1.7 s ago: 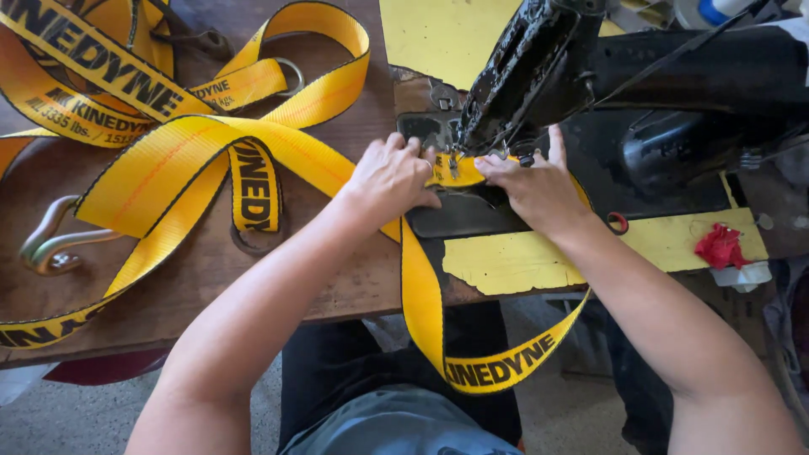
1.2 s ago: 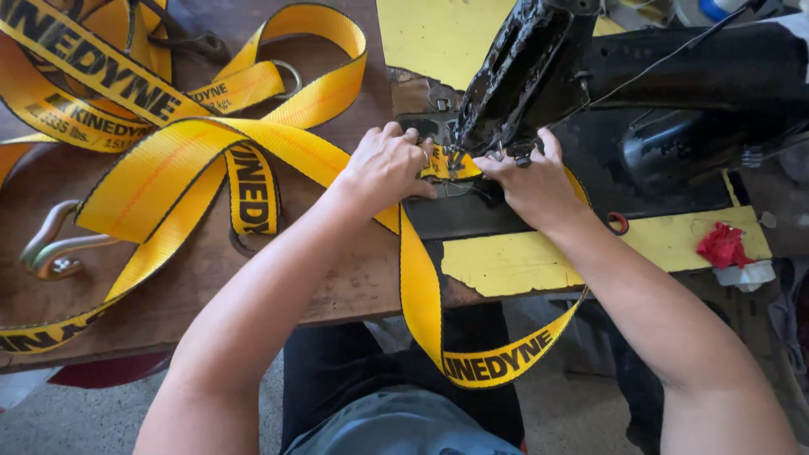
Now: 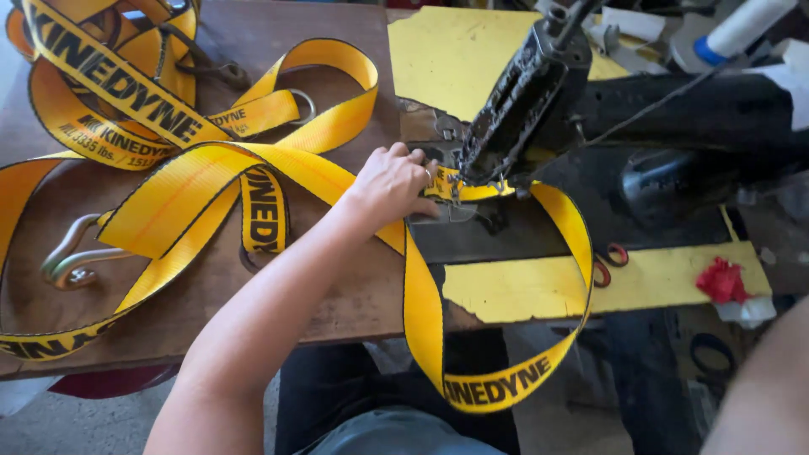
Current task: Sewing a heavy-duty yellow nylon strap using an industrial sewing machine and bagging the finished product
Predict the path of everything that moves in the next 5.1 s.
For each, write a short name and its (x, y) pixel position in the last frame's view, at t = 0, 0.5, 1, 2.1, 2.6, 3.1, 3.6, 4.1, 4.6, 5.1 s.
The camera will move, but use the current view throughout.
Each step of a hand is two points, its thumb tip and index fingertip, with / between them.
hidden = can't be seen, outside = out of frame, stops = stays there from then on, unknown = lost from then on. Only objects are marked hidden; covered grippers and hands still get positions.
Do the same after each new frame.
yellow nylon strap with metal hook: (465, 191) (469, 194) (471, 194) (487, 219) (460, 222) (456, 217) (453, 216) (454, 213) (454, 210) (448, 200)
left hand: (437, 217)/(432, 175) (440, 216)/(433, 175) (438, 216)/(427, 178) (496, 283)/(506, 285) (441, 252)/(444, 219) (438, 241)/(441, 243) (433, 237)/(432, 242) (434, 230)/(430, 234) (437, 227)/(432, 229) (441, 219)/(431, 222)

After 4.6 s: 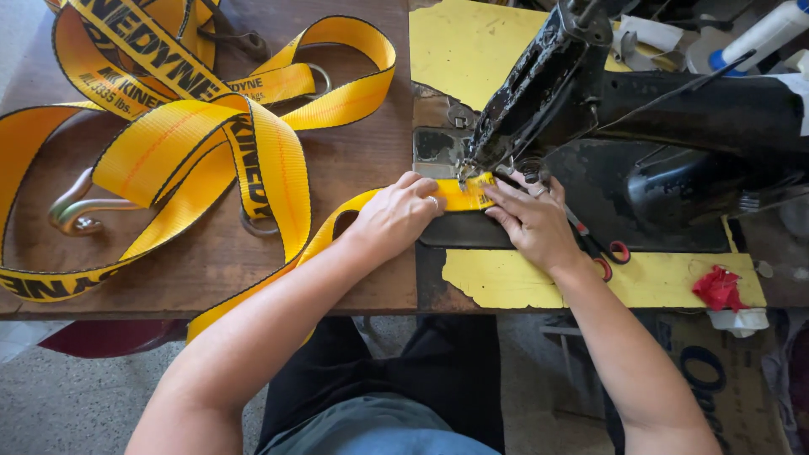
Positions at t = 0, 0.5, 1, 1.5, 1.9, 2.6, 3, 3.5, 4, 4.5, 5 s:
yellow nylon strap with metal hook: (458, 195) (453, 185) (453, 179) (452, 170) (451, 169) (430, 171) (470, 211) (472, 203) (474, 206) (469, 203) (466, 201)
left hand: (440, 210)/(435, 212) (444, 203)/(434, 206) (439, 194)/(432, 198) (435, 185)/(434, 189) (441, 183)/(436, 189) (369, 195)/(375, 185) (554, 302)/(514, 248) (453, 214)/(434, 191) (447, 215)/(433, 196) (446, 223)/(441, 195) (437, 205)/(439, 195)
right hand: (489, 212)/(483, 191) (489, 200)/(485, 178) (486, 193)/(485, 174) (487, 188)/(488, 174) (487, 188)/(492, 177) (469, 139)/(490, 105) (497, 140)/(489, 135) (508, 185)/(499, 181) (491, 101)/(496, 104) (503, 204)/(502, 194) (485, 220)/(486, 199)

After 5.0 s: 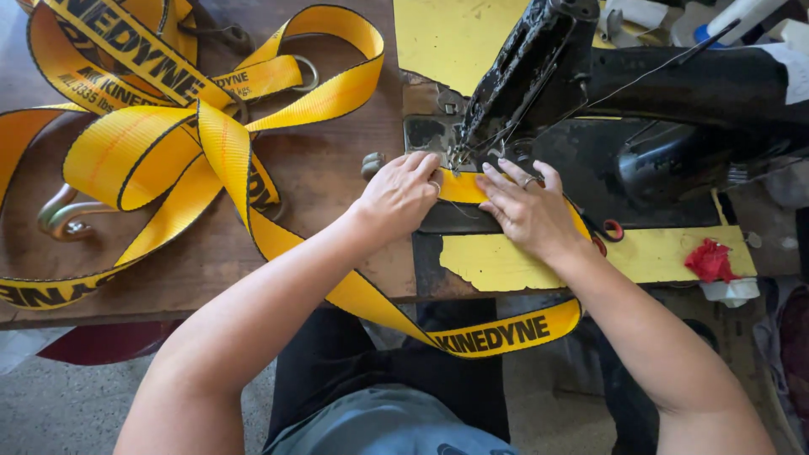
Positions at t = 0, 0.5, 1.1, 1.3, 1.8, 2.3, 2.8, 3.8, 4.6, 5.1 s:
yellow nylon strap with metal hook: (460, 187) (462, 181) (462, 178) (462, 175) (461, 168) (459, 162) (461, 160) (477, 161) (477, 163) (487, 191)
left hand: (431, 192)/(433, 182) (432, 191)/(432, 183) (435, 185)/(426, 183) (435, 181)/(425, 180) (434, 177)/(425, 176) (435, 172)/(425, 170) (435, 168)/(426, 163) (434, 160)/(433, 163) (550, 236)/(549, 174) (511, 264)/(528, 255)
right hand: (480, 205)/(480, 184) (481, 199)/(480, 179) (479, 194)/(481, 174) (478, 192)/(479, 170) (479, 185)/(478, 164) (478, 177)/(482, 161) (483, 177)/(482, 170) unknown

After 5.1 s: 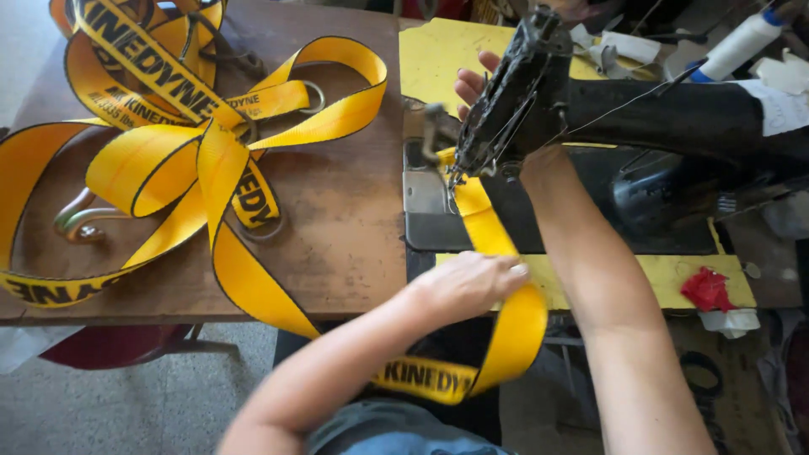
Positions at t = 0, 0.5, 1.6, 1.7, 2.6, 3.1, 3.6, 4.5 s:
yellow nylon strap with metal hook: (478, 212) (431, 206) (450, 204) (452, 207) (450, 205) (451, 200) (452, 191) (450, 183)
left hand: (499, 284)/(516, 276) (324, 191)/(350, 193) (424, 216)/(418, 222) (424, 212)/(419, 217) (423, 213)/(424, 211) (428, 208)/(424, 209) (432, 199)/(427, 204) (430, 189)/(426, 190)
right hand: (529, 69)/(483, 59) (463, 201)/(462, 194) (469, 209)/(470, 173) (472, 231)/(471, 197) (472, 219)/(473, 196) (475, 215)/(475, 189) (479, 206)/(479, 182) (482, 198)/(488, 184)

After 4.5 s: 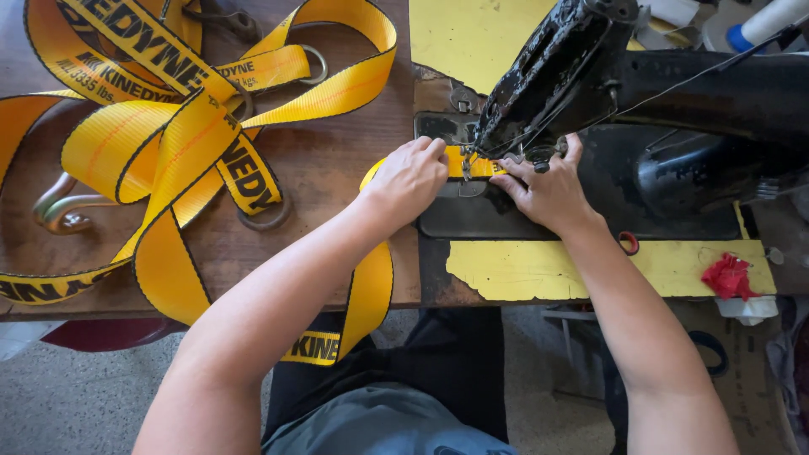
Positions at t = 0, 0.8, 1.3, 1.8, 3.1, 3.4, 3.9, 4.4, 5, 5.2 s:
yellow nylon strap with metal hook: (463, 163) (459, 156) (457, 157) (458, 157) (473, 194) (488, 204) (462, 189) (464, 188) stops
left hand: (442, 170)/(437, 171) (438, 168)/(435, 170) (437, 169)/(428, 176) (432, 170)/(428, 167) (557, 228)/(565, 253) (465, 202)/(469, 201) (444, 199)/(442, 180) (442, 195)/(444, 184) stops
right hand: (497, 179)/(504, 163) (536, 174)/(535, 167) unknown

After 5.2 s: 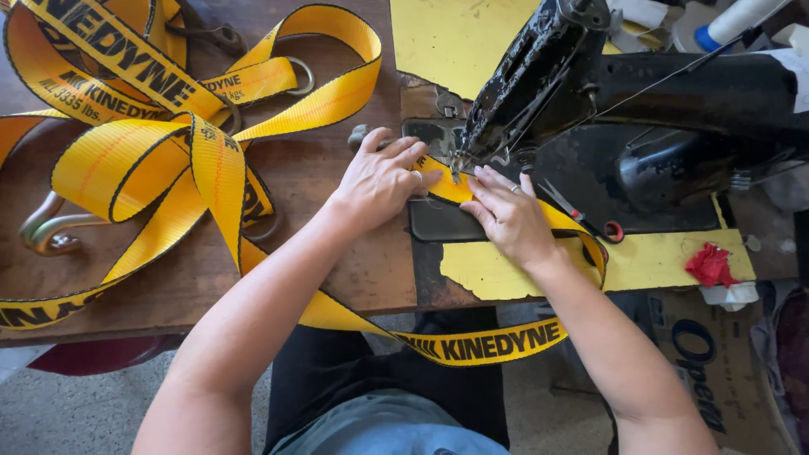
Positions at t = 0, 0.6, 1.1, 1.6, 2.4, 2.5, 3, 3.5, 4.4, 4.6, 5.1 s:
yellow nylon strap with metal hook: (450, 185) (449, 177) (450, 172) (449, 169) (451, 160) (451, 160) (478, 174) (469, 196) (461, 196) (446, 194) (465, 183)
left hand: (427, 193)/(436, 182) (429, 188)/(433, 178) (431, 184)/(429, 173) (436, 183)/(426, 175) (434, 173)/(430, 162) (434, 172)/(430, 159) (407, 161)/(421, 127) (442, 134)/(450, 116) (439, 235)/(448, 219) (421, 228)/(415, 204) (444, 208)/(439, 208)
right hand: (462, 207)/(466, 182) (467, 198)/(470, 177) (468, 193)/(468, 170) (477, 184)/(476, 170) (472, 181)/(474, 174) (477, 181)/(477, 173) (534, 235)/(519, 203) (439, 274)/(446, 271) (492, 112)/(501, 105) (528, 136)/(542, 128) (545, 153)/(555, 156)

